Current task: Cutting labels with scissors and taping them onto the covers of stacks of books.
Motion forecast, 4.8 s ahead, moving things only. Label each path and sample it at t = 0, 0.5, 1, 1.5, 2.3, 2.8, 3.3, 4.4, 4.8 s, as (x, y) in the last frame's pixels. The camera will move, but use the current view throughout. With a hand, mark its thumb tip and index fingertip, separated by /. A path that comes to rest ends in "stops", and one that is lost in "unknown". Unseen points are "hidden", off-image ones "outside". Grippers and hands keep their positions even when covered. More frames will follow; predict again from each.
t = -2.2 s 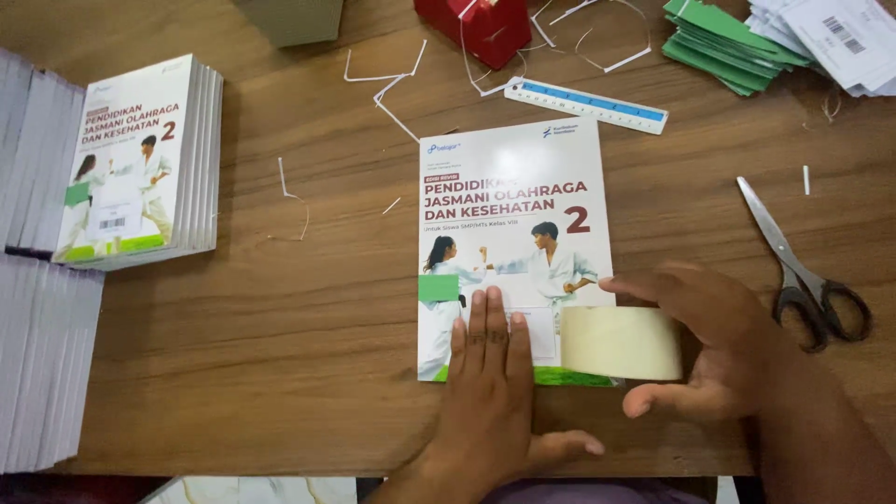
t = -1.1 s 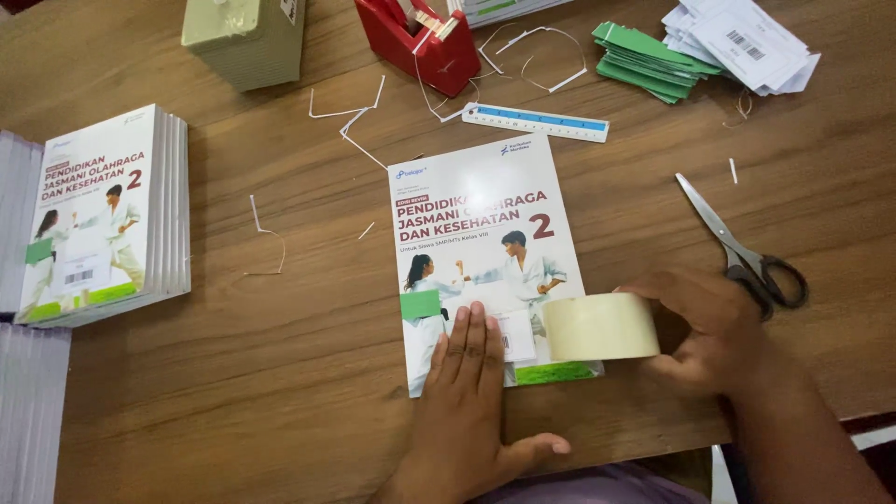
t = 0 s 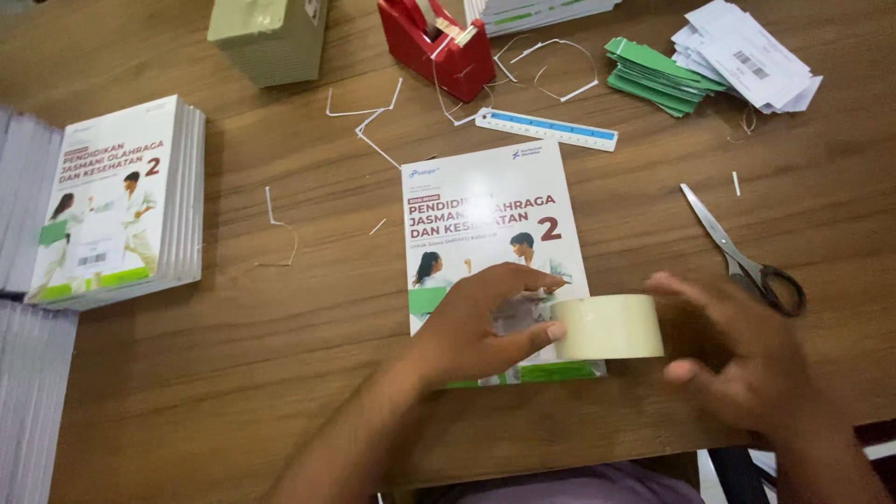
roll of clear packing tape: (608, 328) (608, 328) (617, 315) (617, 310) (614, 307) (613, 307) (616, 307) (619, 298) (622, 286)
black-handled scissors: (739, 259) (727, 292) (741, 451) (596, 462) (563, 411) (562, 411) (561, 414) (568, 420) (584, 413)
left hand: (555, 333)/(556, 289) (557, 325)/(565, 314) (559, 313)/(566, 305) (562, 306)/(565, 298) (560, 302)/(560, 297) (559, 301)/(559, 297) (561, 302)/(559, 296) (565, 296)/(559, 296) (570, 273)/(568, 281)
right hand: (659, 374)/(660, 281) (744, 338)/(787, 314) outside/(754, 462) outside (556, 442)/(562, 472) (555, 447)/(560, 474) (553, 446)/(562, 476) (559, 452)/(575, 482) (578, 465)/(581, 473)

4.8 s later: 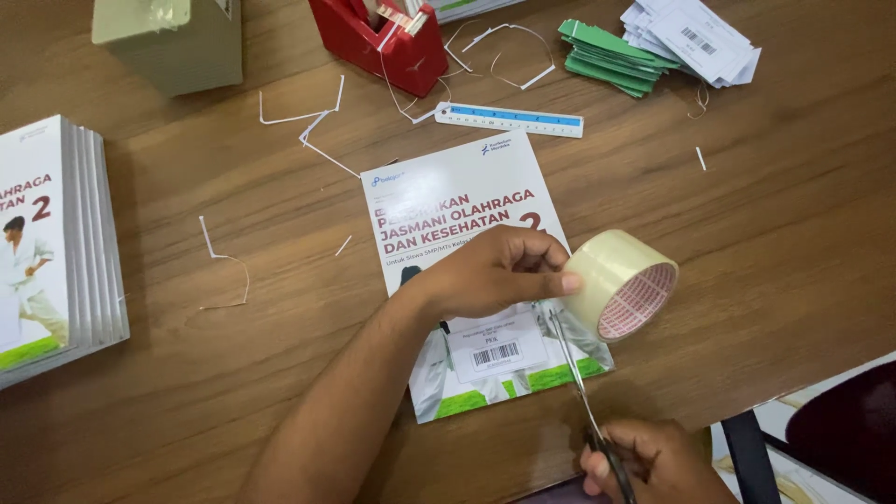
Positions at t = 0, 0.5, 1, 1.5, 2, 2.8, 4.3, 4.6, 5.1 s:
roll of clear packing tape: (620, 284) (643, 282) (644, 219) stops
black-handled scissors: (588, 413) (685, 377) (736, 238) (723, 231) stops
left hand: (571, 282)/(567, 288) (623, 311)/(629, 286) (647, 280)/(668, 246) (442, 406)/(423, 356) (431, 406)/(424, 361) (518, 449)/(461, 363) (470, 416)/(436, 347) (468, 416)/(436, 350) (557, 464)/(503, 357)
right hand: (589, 467)/(592, 473) (680, 432)/(667, 374) (754, 300)/(789, 262) (701, 325)/(730, 281) (435, 476)/(458, 360) (531, 421)/(560, 302) (521, 418)/(528, 319) (517, 411)/(536, 313) (524, 404)/(578, 281)

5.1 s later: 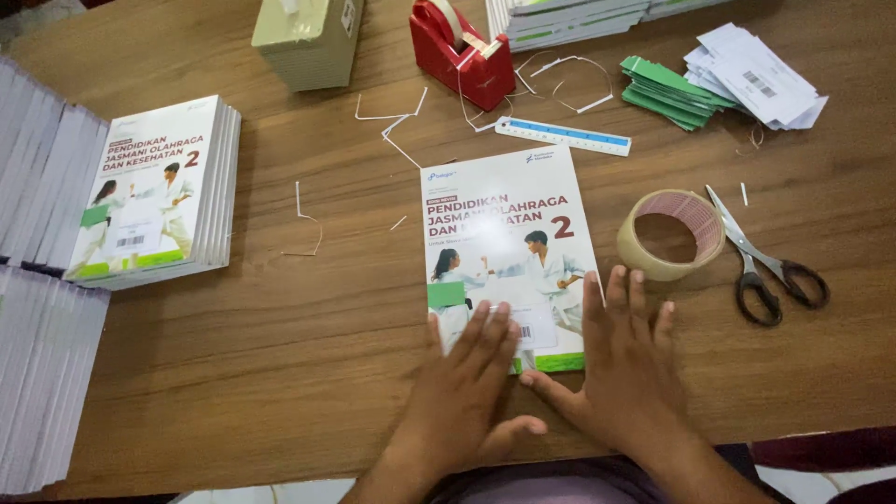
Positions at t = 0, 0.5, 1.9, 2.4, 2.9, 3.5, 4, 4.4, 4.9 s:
white textbook with green tag and barcode label: (512, 260) (512, 260) (512, 260) (512, 260) (512, 260) (509, 252) (506, 253) (512, 262) (491, 262)
left hand: (544, 422)/(514, 324) (603, 461)/(555, 317) (538, 362)/(528, 288) (537, 365)/(521, 298) (529, 368)/(518, 304) (464, 326)/(452, 293) (453, 297)/(447, 286) (472, 309)/(424, 265) (425, 343)/(392, 290)
right hand: (529, 379)/(595, 274) (546, 383)/(587, 276) (556, 305)/(606, 254) (551, 303)/(594, 240) (568, 362)/(572, 246) (549, 354)/(561, 257) (558, 321)/(560, 255) (556, 317)/(590, 245) (556, 354)/(595, 258)

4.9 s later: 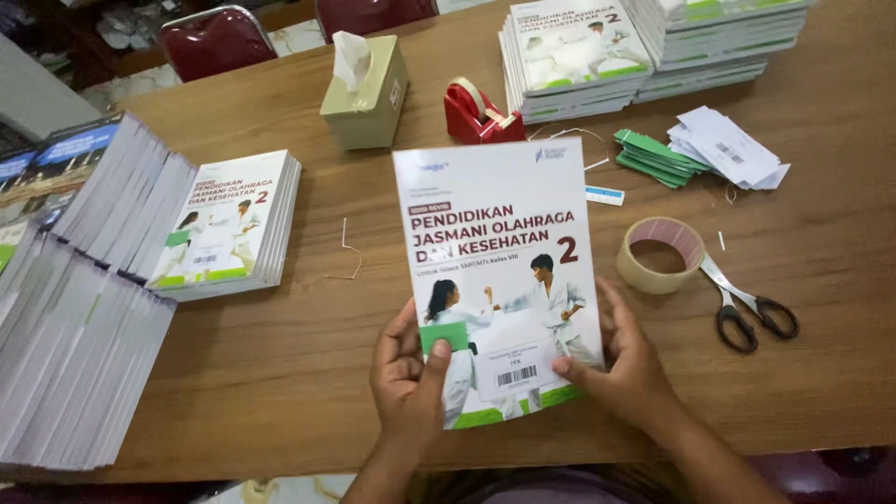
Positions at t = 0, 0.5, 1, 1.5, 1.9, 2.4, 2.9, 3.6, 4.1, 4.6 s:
white textbook with green tag and barcode label: (501, 283) (481, 303) (373, 264) (228, 201) (221, 213) (228, 208) (224, 207) (213, 204) stops
left hand: (444, 349)/(419, 303) (381, 348)/(373, 317) (238, 344)/(231, 321) (113, 280)/(125, 279) (132, 266)/(121, 277) (147, 271)/(104, 275) (206, 274)/(181, 254) (348, 285)/(338, 252) (548, 185)/(538, 144) (568, 155)/(546, 141)
right hand: (556, 367)/(592, 288) (548, 396)/(543, 345) (420, 299)/(418, 283) (223, 229)/(235, 227) (221, 270)/(247, 222) (219, 277)/(242, 220) (230, 283)/(240, 221) (353, 285)/(330, 239) (551, 156)/(529, 125) (556, 93)/(567, 30)

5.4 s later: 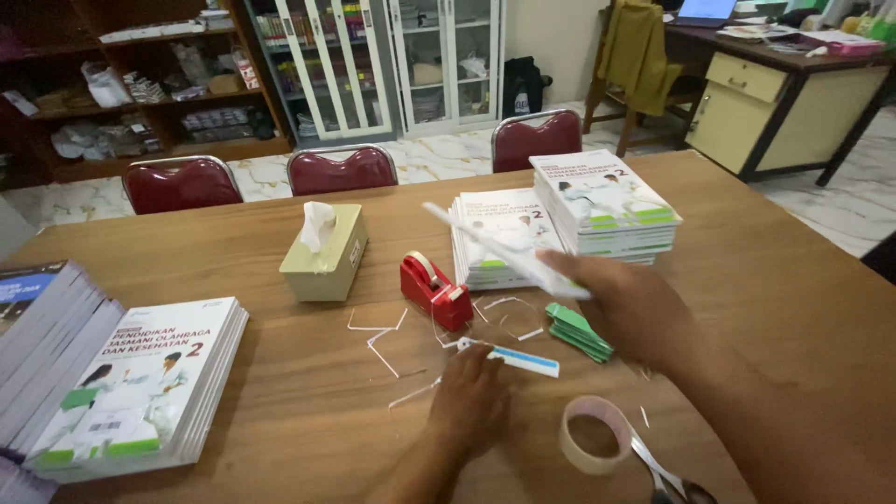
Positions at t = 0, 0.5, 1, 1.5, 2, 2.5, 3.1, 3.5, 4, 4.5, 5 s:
roll of clear packing tape: (595, 434) (595, 434) (595, 434) (595, 434) (633, 409) (629, 398) (624, 397) (622, 400) (624, 402) (614, 392) (614, 392)
black-handled scissors: (661, 473) (661, 473) (661, 473) (661, 473) (661, 473) (661, 473) (661, 473) (661, 473) (661, 473) (679, 465) outside
white textbook without labels: (504, 249) outside outside (482, 490) (482, 476) (474, 474) stops
green paper label strip: hidden hidden hidden hidden hidden hidden (596, 326) (601, 323) (608, 316) (578, 336) (494, 436)
left hand: (507, 394)/(501, 367) outside outside outside/(391, 499) outside/(386, 494) (514, 436)/(504, 409) (582, 320)/(562, 304) (573, 312)/(569, 313) (579, 303)/(584, 297) (568, 308)/(577, 304) (496, 421)/(485, 362)
right hand: (567, 305)/(543, 260) outside outside outside/(549, 481) (556, 476)/(585, 412) (618, 372)/(636, 347) (613, 373)/(621, 350) (610, 377)/(622, 353) (615, 375)/(624, 356) (669, 445)/(686, 444) outside

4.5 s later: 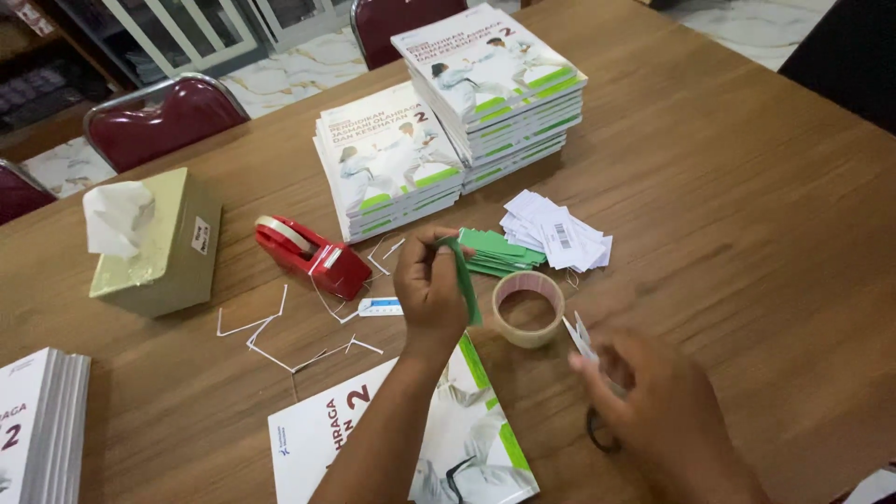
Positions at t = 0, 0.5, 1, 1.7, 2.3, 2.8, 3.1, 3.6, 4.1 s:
black-handled scissors: (599, 378) (617, 405) (468, 441) (380, 292) (386, 305) (346, 354) stops
green paper label strip: (463, 277) (380, 437) (349, 501) (304, 368) (295, 351) (238, 342) (253, 341) stops
left hand: (445, 246)/(454, 237) (379, 418)/(352, 350) (349, 483)/(330, 423) (286, 429)/(276, 400) (312, 335)/(318, 330) (268, 323)/(272, 318) (281, 325)/(284, 320) stops
right hand: (584, 368)/(602, 359) (643, 464)/(659, 434) outside/(444, 463) (345, 347)/(357, 336) (347, 348)/(357, 342) (315, 400)/(322, 375) (312, 397)/(323, 383) (317, 390)/(323, 379) (320, 389)/(337, 391)

